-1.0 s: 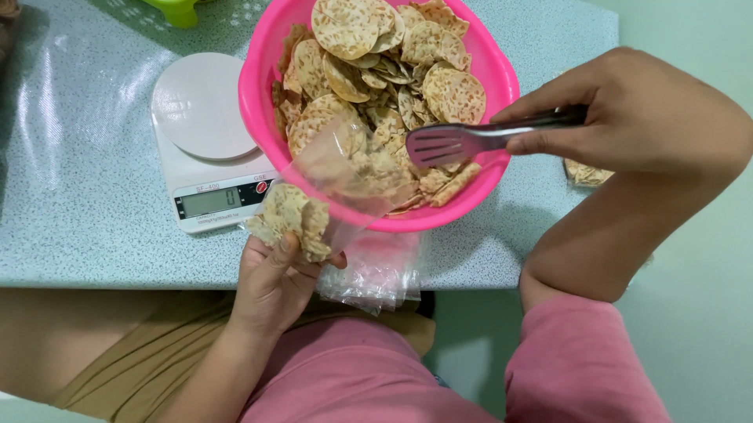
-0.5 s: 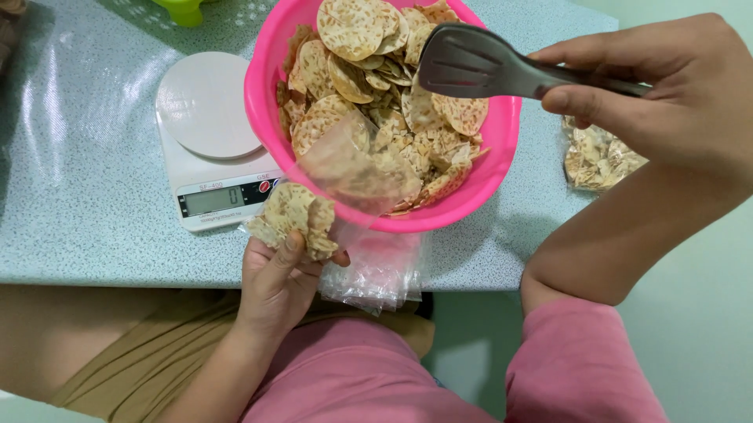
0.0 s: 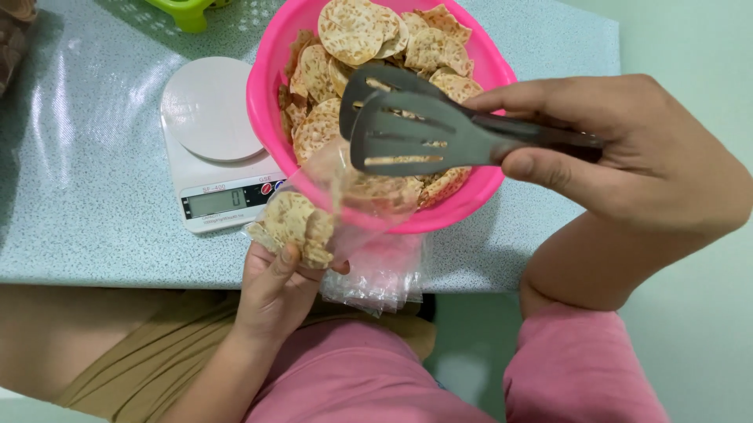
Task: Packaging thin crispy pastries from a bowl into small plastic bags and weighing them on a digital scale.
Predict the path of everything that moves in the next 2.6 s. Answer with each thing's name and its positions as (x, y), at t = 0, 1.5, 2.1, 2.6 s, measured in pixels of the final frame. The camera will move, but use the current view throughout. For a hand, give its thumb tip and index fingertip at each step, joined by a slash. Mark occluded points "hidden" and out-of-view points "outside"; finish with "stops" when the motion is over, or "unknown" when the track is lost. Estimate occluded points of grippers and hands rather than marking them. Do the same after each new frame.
metal slotted tongs: (459, 133) (557, 38) (554, 43) (535, 51)
small clear plastic bag of crisps: (308, 219) (197, 120) (222, 84) (223, 85)
left hand: (296, 248)/(302, 205) (217, 122)/(196, 99) (210, 28)/(208, 31) outside/(95, 6)
right hand: (507, 164)/(470, 106) (493, 165)/(484, 27) (502, 149)/(499, 37) (481, 133)/(497, 35)

